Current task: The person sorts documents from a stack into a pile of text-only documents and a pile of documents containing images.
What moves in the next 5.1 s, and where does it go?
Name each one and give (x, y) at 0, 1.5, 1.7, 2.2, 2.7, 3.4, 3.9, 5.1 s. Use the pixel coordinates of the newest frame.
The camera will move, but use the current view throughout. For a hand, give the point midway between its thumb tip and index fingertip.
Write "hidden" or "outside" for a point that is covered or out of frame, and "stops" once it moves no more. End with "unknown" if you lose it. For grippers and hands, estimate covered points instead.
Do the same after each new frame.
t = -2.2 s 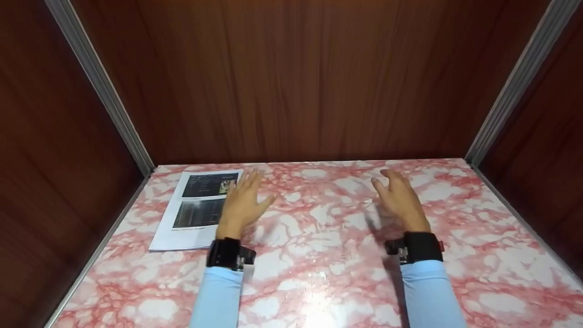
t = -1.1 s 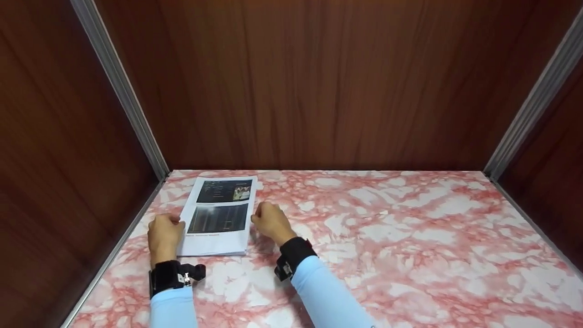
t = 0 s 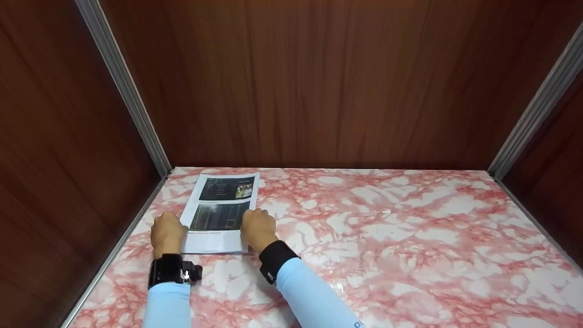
sheet with two dark screenshots: (220, 210) (223, 209) (223, 209) (252, 194) (297, 202) (304, 213) stops
left hand: (184, 224) (187, 216) (189, 213) (214, 200) (261, 206) (269, 222) (267, 227) (268, 222)
right hand: (253, 220) (255, 219) (256, 217) (287, 203) (337, 206) (345, 220) stops

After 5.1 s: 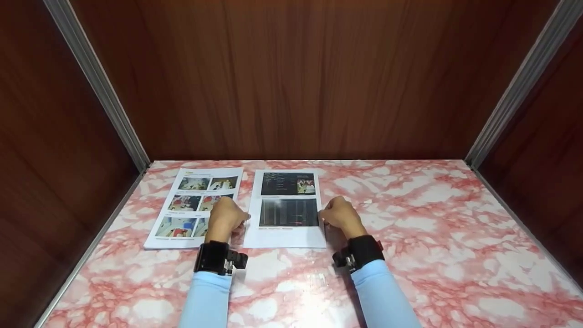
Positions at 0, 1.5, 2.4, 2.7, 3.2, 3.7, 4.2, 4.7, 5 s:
sheet with six colour photos: (200, 205) (191, 206) (194, 204) (193, 204) (196, 207) (201, 202) (237, 187) (276, 189) (280, 193)
left hand: (249, 214) (162, 221) (163, 218) (161, 216) (163, 223) (167, 217) (202, 200) (243, 199) (247, 202)
right hand: (328, 212) (241, 218) (234, 215) (233, 217) (237, 217) (244, 212) (279, 199) (318, 200) (322, 206)

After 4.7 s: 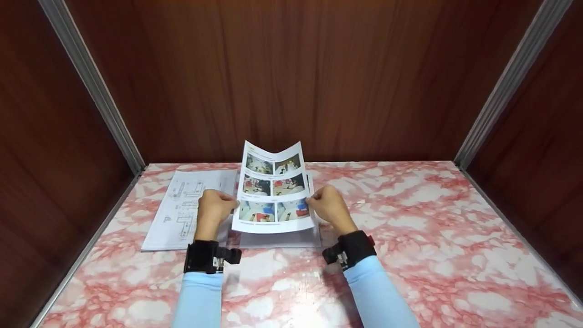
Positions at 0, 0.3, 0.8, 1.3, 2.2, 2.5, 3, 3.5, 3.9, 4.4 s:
sheet with six colour photos: (272, 190) (276, 194) (278, 198) (279, 203) stops
left hand: (240, 200) (243, 204) (246, 206) (249, 210) (249, 217) stops
right hand: (313, 200) (317, 207) (318, 209) (320, 213) (321, 218) (322, 219) (323, 219) (323, 211) stops

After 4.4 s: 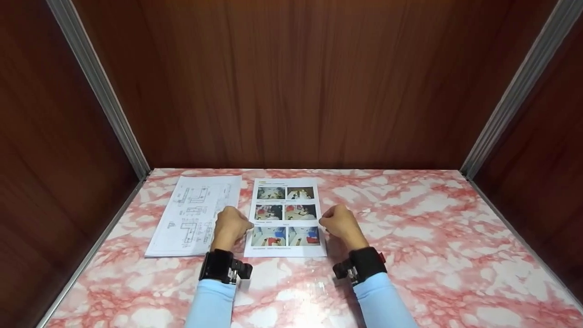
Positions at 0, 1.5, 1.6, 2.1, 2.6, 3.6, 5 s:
left hand: (253, 223) (178, 213) (174, 217) (166, 228) (168, 227) (170, 234) (178, 222)
right hand: (327, 219) (253, 209) (247, 214) (237, 225) (233, 226) (239, 231) (246, 225)

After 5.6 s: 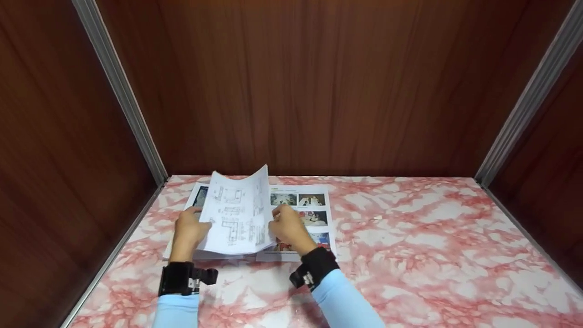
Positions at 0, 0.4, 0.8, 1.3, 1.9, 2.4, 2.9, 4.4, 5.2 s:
sheet with technical line drawings: (236, 213) (272, 203) (318, 203) (345, 206) (377, 214) (380, 221) stops
left hand: (210, 213) (247, 200) (295, 197) (321, 201) (352, 218) (359, 231) (359, 236) (356, 229) (226, 212)
right hand: (278, 217) (315, 212) (360, 212) (386, 217) (416, 224) (421, 230) (422, 231) (415, 211) (290, 216)

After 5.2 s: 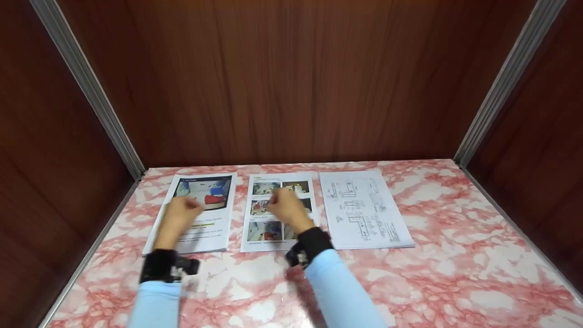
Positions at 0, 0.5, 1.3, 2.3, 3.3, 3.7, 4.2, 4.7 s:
sheet with one photo and highlighted text: (197, 210) (197, 210) (195, 211) (194, 212) (207, 196) (261, 191) (289, 195) (284, 200)
left hand: (207, 204) (170, 217) (160, 223) (160, 222) (179, 212) (233, 203) (262, 207) (257, 214)
right hand: (274, 204) (242, 216) (232, 228) (227, 225) (248, 216) (301, 206) (329, 211) (324, 217)

